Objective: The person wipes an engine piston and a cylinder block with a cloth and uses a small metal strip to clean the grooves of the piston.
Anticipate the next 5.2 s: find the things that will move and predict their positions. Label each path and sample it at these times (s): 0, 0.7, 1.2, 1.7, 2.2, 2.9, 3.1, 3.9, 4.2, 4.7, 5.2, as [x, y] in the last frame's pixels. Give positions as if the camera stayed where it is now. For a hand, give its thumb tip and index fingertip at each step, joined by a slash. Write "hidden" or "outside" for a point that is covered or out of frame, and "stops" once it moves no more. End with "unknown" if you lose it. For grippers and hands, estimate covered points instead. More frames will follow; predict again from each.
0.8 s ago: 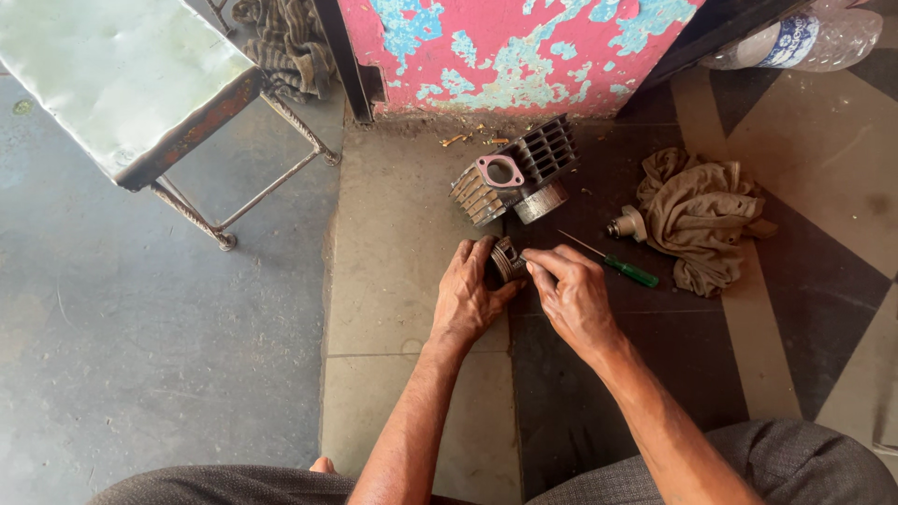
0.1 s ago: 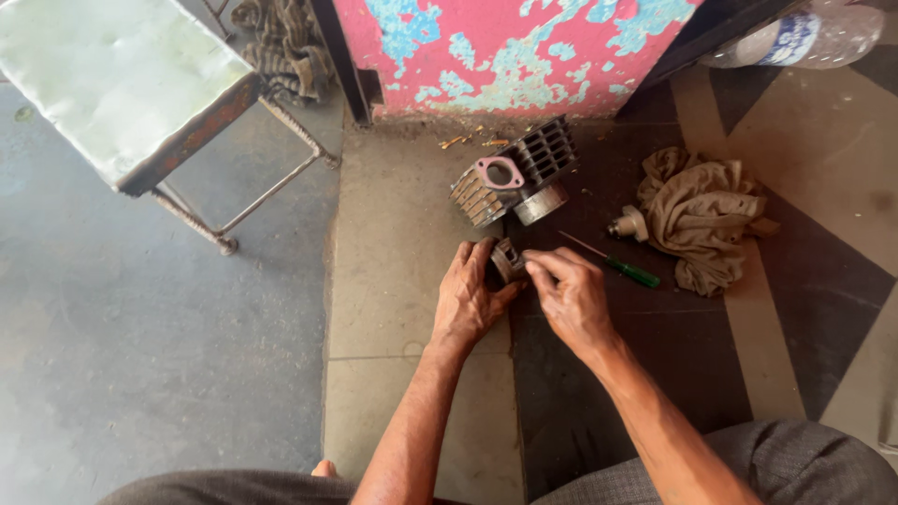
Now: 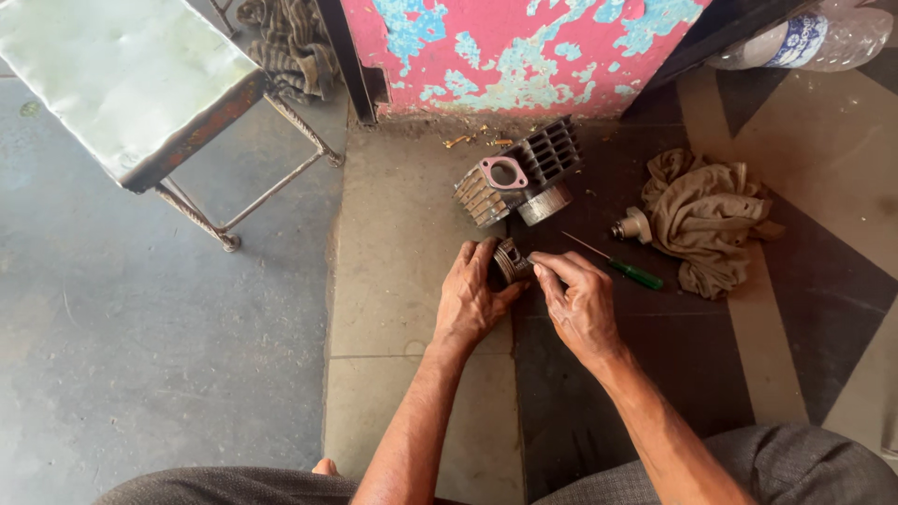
small metal strip: [523, 262] [522, 263] [523, 262] [544, 264] [529, 266] [526, 262] [526, 263] [543, 271] [537, 265] stops
right hand: [534, 263]/[531, 251] [532, 262]/[530, 252] [536, 263]/[533, 252] [548, 266]/[547, 248] [536, 271]/[530, 257] [534, 272]/[528, 256] [535, 274]/[531, 259] [546, 278]/[542, 261] [540, 276]/[536, 258] stops

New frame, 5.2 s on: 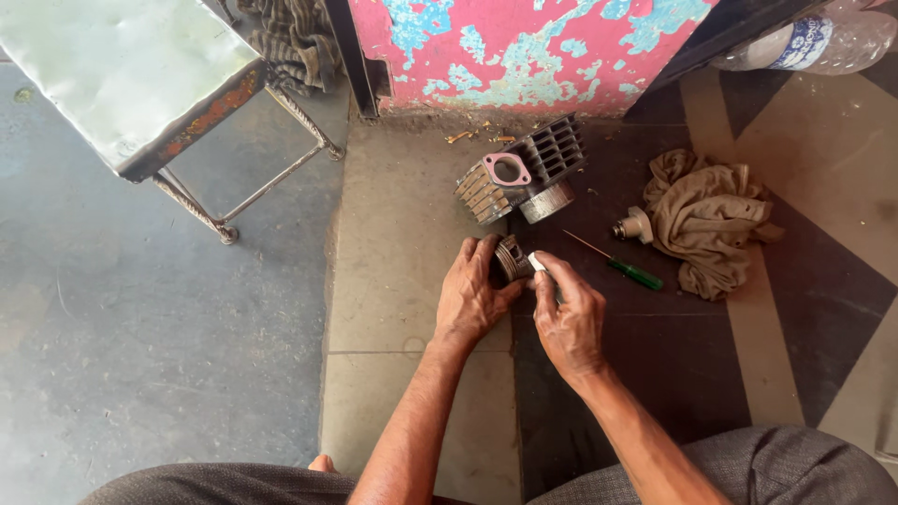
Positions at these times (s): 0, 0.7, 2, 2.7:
small metal strip: [536, 262] [525, 271] [519, 253] [524, 255]
right hand: [537, 272]/[536, 254] [528, 273]/[526, 257] [522, 258]/[520, 241] [528, 262]/[524, 246]

